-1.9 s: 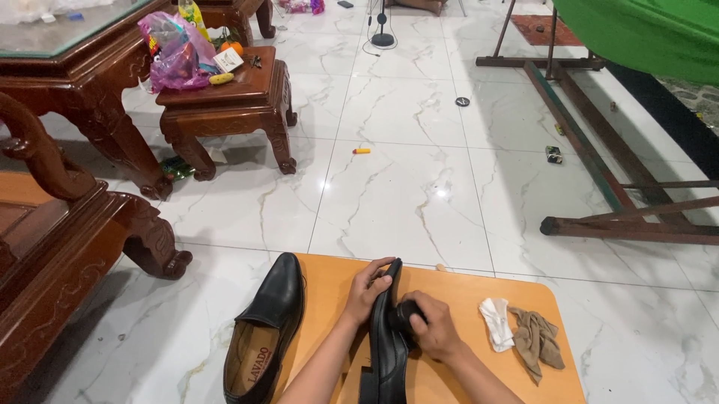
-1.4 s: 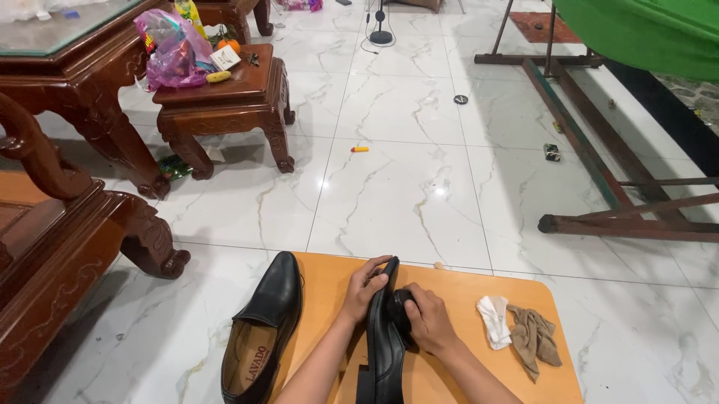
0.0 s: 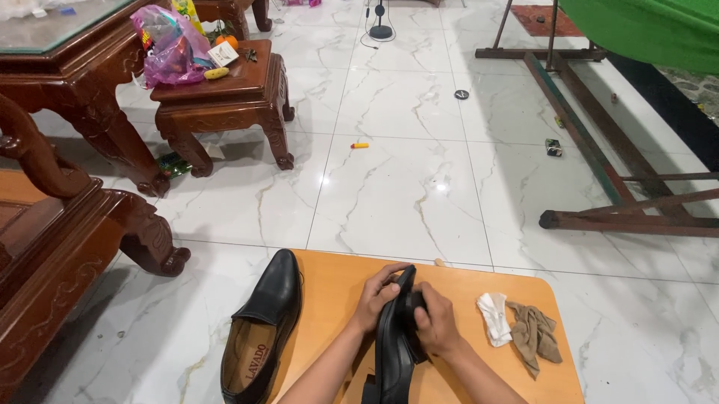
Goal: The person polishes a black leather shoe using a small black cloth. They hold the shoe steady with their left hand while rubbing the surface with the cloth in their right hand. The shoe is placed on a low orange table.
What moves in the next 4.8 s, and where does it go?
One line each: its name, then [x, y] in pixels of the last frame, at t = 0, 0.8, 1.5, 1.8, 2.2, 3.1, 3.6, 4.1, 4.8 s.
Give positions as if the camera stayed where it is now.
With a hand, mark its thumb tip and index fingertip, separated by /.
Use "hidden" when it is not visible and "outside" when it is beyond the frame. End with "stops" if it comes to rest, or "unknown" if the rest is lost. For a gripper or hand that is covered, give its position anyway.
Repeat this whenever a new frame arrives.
black leather shoe: [393, 346] [384, 347] [377, 347] [374, 343] [371, 341] [369, 340] [368, 339] [389, 344] [395, 345]
small black polishing sponge: [413, 309] [411, 309] [404, 310] [421, 293] [423, 289] [410, 301] [407, 311] [415, 291] [413, 294]
left hand: [396, 289]/[409, 268] [391, 294]/[412, 275] [385, 290]/[410, 277] [383, 286]/[409, 276] [379, 278]/[406, 269] [377, 276]/[395, 276] [375, 276]/[391, 274] [390, 280]/[398, 271] [398, 282]/[395, 272]
right hand: [415, 309]/[410, 295] [407, 313]/[412, 295] [406, 312]/[411, 298] [411, 298]/[422, 283] [413, 289]/[434, 283] [403, 304]/[414, 306] [408, 306]/[424, 326] [421, 283]/[427, 312] [421, 285]/[425, 311]

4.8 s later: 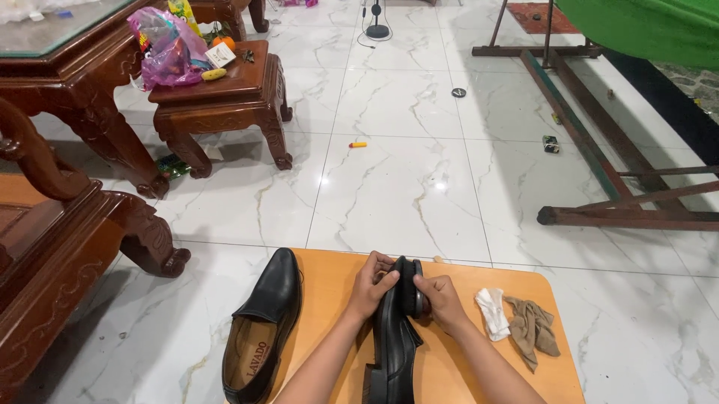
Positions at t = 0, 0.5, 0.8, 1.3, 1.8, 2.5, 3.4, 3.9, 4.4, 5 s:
small black polishing sponge: [411, 287] [413, 294] [414, 297] [412, 302] [411, 301] [409, 292] [409, 292] [407, 291] [407, 299] [406, 301]
right hand: [419, 278]/[423, 304] [415, 287]/[429, 307] [417, 292]/[430, 308] [414, 296]/[428, 314] [418, 297]/[430, 312] [411, 283]/[423, 308] [416, 278]/[409, 266] [413, 277]/[411, 267] [411, 283]/[409, 271] [405, 293]/[405, 270]

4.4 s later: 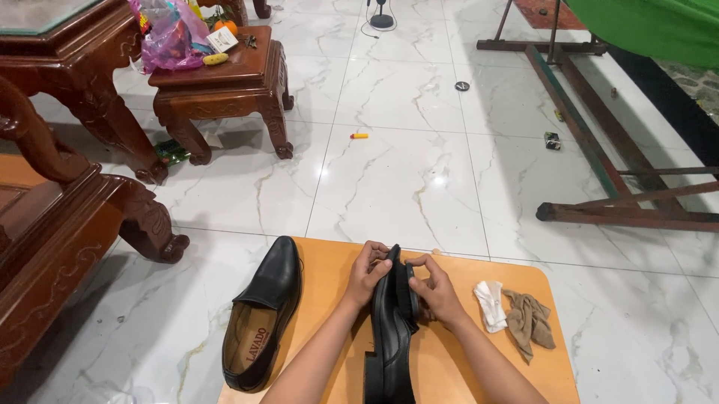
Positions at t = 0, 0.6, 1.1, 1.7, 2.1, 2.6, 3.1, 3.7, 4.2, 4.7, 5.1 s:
small black polishing sponge: [407, 292] [406, 293] [406, 284] [406, 277] [407, 281] [407, 288] [407, 284] [404, 278] [405, 266] [403, 285] [402, 284]
right hand: [411, 276]/[409, 264] [406, 286]/[406, 263] [409, 276]/[411, 254] [408, 274]/[412, 246] [408, 277]/[413, 250] [408, 287]/[409, 256] [409, 279]/[411, 250] [403, 287]/[410, 251] [405, 279]/[417, 249] [402, 294]/[408, 265] [403, 292]/[409, 268]

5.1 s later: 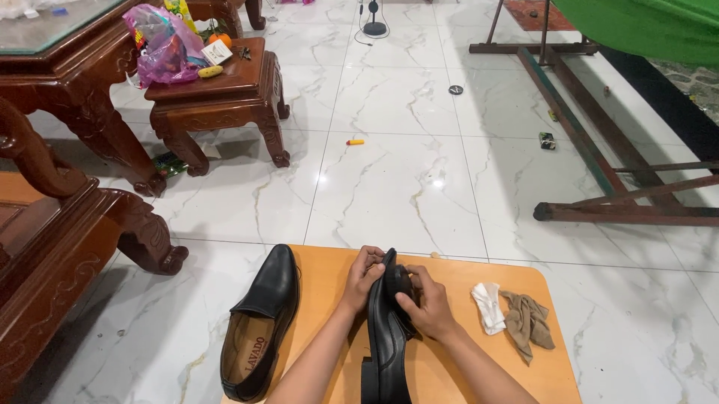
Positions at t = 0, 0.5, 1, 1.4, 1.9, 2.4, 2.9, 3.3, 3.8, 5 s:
left hand: [380, 267]/[383, 256] [382, 268]/[384, 256] [381, 267]/[384, 256] [384, 263]/[384, 257] [380, 268]/[384, 256] [381, 268]/[384, 256] [382, 264]/[382, 257] [375, 266]/[376, 258] [371, 271]/[377, 259] [378, 283]/[388, 260]
right hand: [399, 295]/[403, 272] [403, 283]/[410, 265] [396, 298]/[402, 271] [396, 283]/[405, 262] [396, 295]/[399, 261] [399, 283]/[402, 255] [404, 284]/[398, 260] [399, 286]/[390, 264] [395, 289]/[389, 265] [406, 313]/[394, 278]

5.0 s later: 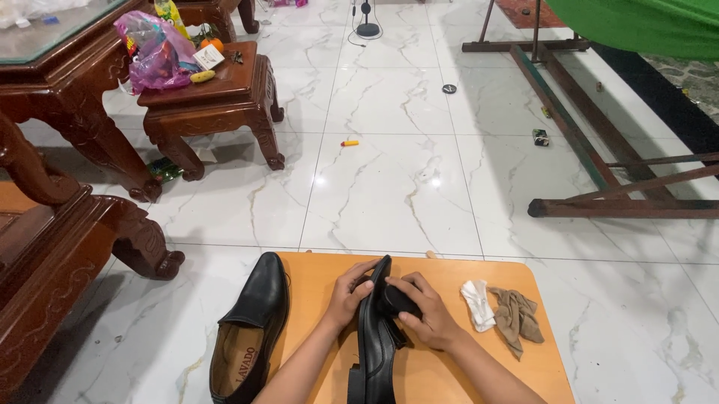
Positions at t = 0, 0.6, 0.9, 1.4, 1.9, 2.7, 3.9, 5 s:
small black polishing sponge: [399, 300] [398, 308] [394, 318] [397, 310] [392, 329] [392, 311] [397, 294] [393, 294]
right hand: [400, 315]/[388, 280] [393, 319]/[384, 288] [393, 334]/[383, 298] [392, 321]/[385, 288] [391, 351]/[377, 312] [386, 328]/[388, 290] [391, 309]/[402, 275] [391, 310]/[398, 278]

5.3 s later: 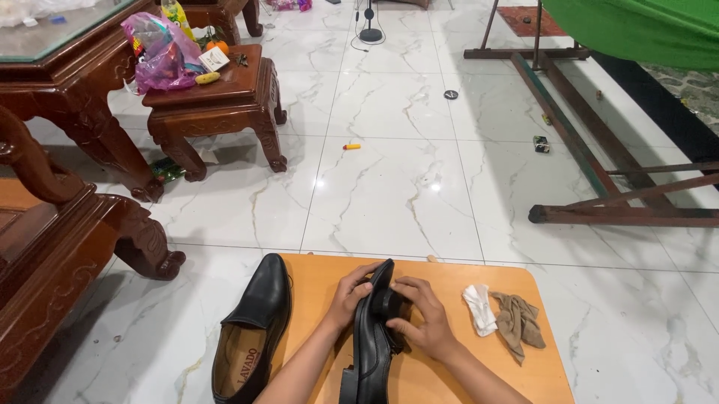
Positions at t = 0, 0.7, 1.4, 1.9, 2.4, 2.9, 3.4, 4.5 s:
small black polishing sponge: [389, 303] [387, 306] [392, 298] [391, 300] [388, 305] [385, 318] [403, 291] [413, 288]
left hand: [370, 289]/[383, 265] [369, 289]/[383, 266] [370, 289]/[383, 265] [370, 289]/[383, 266] [371, 289]/[384, 266] [373, 290]/[384, 266] [367, 295]/[389, 270] [367, 302]/[393, 279]
right hand: [386, 323]/[392, 287] [384, 325]/[389, 289] [390, 315]/[398, 281] [391, 317]/[396, 282] [387, 322]/[392, 288] [385, 343]/[393, 306] [396, 308]/[408, 281] [400, 302]/[418, 283]

